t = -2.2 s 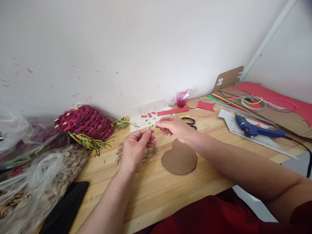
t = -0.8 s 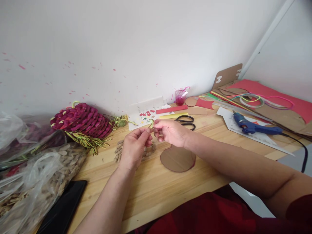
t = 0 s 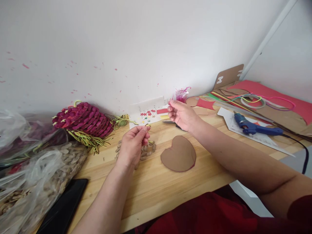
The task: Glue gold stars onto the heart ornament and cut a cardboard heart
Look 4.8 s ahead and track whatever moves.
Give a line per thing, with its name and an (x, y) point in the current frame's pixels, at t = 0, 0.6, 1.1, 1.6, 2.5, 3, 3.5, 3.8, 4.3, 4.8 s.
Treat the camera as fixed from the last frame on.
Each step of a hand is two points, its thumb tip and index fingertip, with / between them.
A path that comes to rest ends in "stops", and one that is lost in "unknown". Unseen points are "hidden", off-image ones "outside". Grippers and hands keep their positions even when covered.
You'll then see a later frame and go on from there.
small bunch of yellow-green and brown yarn strands: (147, 127) (148, 125) (149, 125) (150, 126) (144, 125) (152, 132) (151, 133) (158, 133) (156, 131) (156, 126)
left hand: (150, 127)/(149, 129) (150, 126)/(149, 127) (151, 127)/(150, 129) (152, 128)/(152, 130) (145, 126)/(145, 128) (153, 132)/(152, 136) (152, 134)/(156, 135) (153, 133)/(156, 135) (154, 129)/(155, 133) (160, 137)/(158, 141)
right hand: (167, 100)/(170, 104) (152, 132)/(154, 131) (154, 128)/(157, 127) (153, 126)/(156, 126) (156, 121)/(158, 122) (155, 128)/(156, 128) (151, 126)/(154, 129) (150, 128)/(154, 133) (151, 126)/(155, 127) (153, 120)/(157, 122)

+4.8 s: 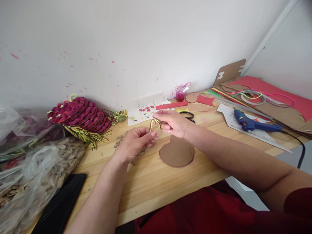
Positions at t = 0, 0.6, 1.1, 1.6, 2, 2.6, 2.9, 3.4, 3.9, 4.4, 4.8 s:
small bunch of yellow-green and brown yarn strands: (155, 122) (150, 128) (152, 128) (151, 130) (151, 130) (156, 131) (157, 132) (158, 133) (159, 136) (157, 138) (159, 136)
left hand: (159, 133)/(157, 136) (152, 124)/(153, 127) (152, 129)/(157, 128) (160, 132)/(158, 132) (162, 134)/(159, 134) (162, 137)/(159, 130) (161, 140)/(161, 131) (159, 140)/(156, 147) (146, 131)/(146, 115) (157, 125)/(161, 129) (162, 130)/(161, 132)
right hand: (152, 116)/(156, 118) (150, 122)/(153, 123) (150, 121)/(154, 121) (148, 124)/(153, 123) (149, 124)/(152, 123) (152, 115)/(157, 117) (154, 114)/(160, 113) (155, 112)/(162, 113) (152, 118)/(159, 119) (150, 125)/(155, 125) (152, 117)/(160, 119)

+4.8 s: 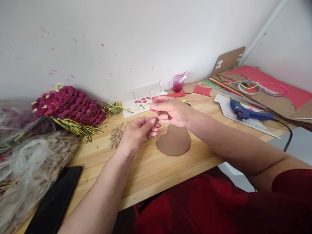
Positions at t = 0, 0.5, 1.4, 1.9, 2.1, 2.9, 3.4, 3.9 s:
small bunch of yellow-green and brown yarn strands: (156, 126) (143, 120) (137, 119) (136, 117) (138, 119) (145, 121) (145, 115) (153, 121)
left hand: (159, 120)/(158, 122) (135, 111)/(138, 110) (126, 110)/(129, 108) (129, 110)/(132, 109) (131, 110)/(132, 111) (153, 119)/(152, 123) stops
right hand: (148, 107)/(157, 108) (145, 109)/(144, 122) (148, 132)/(148, 134) (142, 124)/(144, 132) (142, 125)/(147, 134) (142, 116)/(143, 118) (146, 109)/(147, 112) (148, 105)/(151, 109)

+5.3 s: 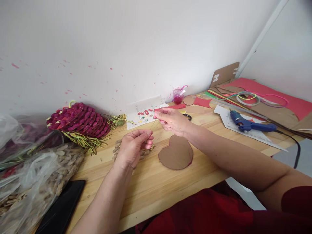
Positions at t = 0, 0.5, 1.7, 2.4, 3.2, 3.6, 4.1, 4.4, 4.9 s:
small bunch of yellow-green and brown yarn strands: (149, 138) (144, 138) (148, 136) (144, 128) (152, 130) stops
left hand: (154, 132)/(152, 134) (145, 126)/(144, 127) (152, 129)/(150, 132) (142, 124)/(140, 126) (154, 131)/(151, 134) (154, 132)/(151, 134) (155, 131)/(152, 134) (155, 132)/(152, 131) (154, 130)/(152, 131)
right hand: (152, 112)/(157, 118) (156, 105)/(157, 118) (152, 115)/(151, 119) (146, 133)/(148, 138) (149, 121)/(147, 125) (149, 121)/(147, 126) (149, 121)/(148, 126) (153, 115)/(153, 118) (153, 114)/(154, 119)

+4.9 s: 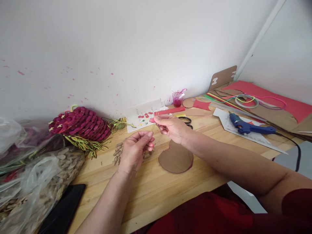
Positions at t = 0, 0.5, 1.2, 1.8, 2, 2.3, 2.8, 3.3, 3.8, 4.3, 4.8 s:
left hand: (153, 133)/(151, 134) (156, 134)/(152, 133) (156, 134)/(153, 136) (157, 135)/(154, 132) (151, 130)/(155, 133) (156, 134)/(153, 135) (153, 133)/(151, 134) (147, 131)/(145, 132) (147, 131)/(145, 133) (150, 132)/(149, 135) (149, 134)/(149, 133)
right hand: (152, 118)/(154, 123) (152, 119)/(153, 122) (152, 118)/(153, 124) (152, 117)/(154, 122) (153, 117)/(154, 121) (152, 118)/(154, 122) (152, 119)/(151, 123) (150, 123)/(152, 128) (152, 120)/(150, 123) (151, 121)/(151, 122) (147, 131)/(147, 133)

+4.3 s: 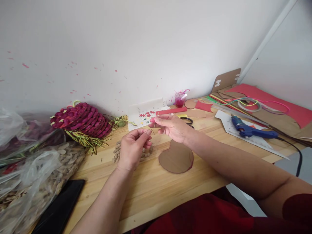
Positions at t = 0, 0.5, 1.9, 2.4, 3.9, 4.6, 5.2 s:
left hand: (152, 130)/(150, 134) (151, 133)/(151, 132) (152, 134)/(151, 136) (153, 132)/(151, 135) stops
right hand: (153, 120)/(153, 121) (149, 130)/(149, 131) (155, 133)/(155, 134) (152, 134)/(155, 132) (149, 131)/(151, 132) stops

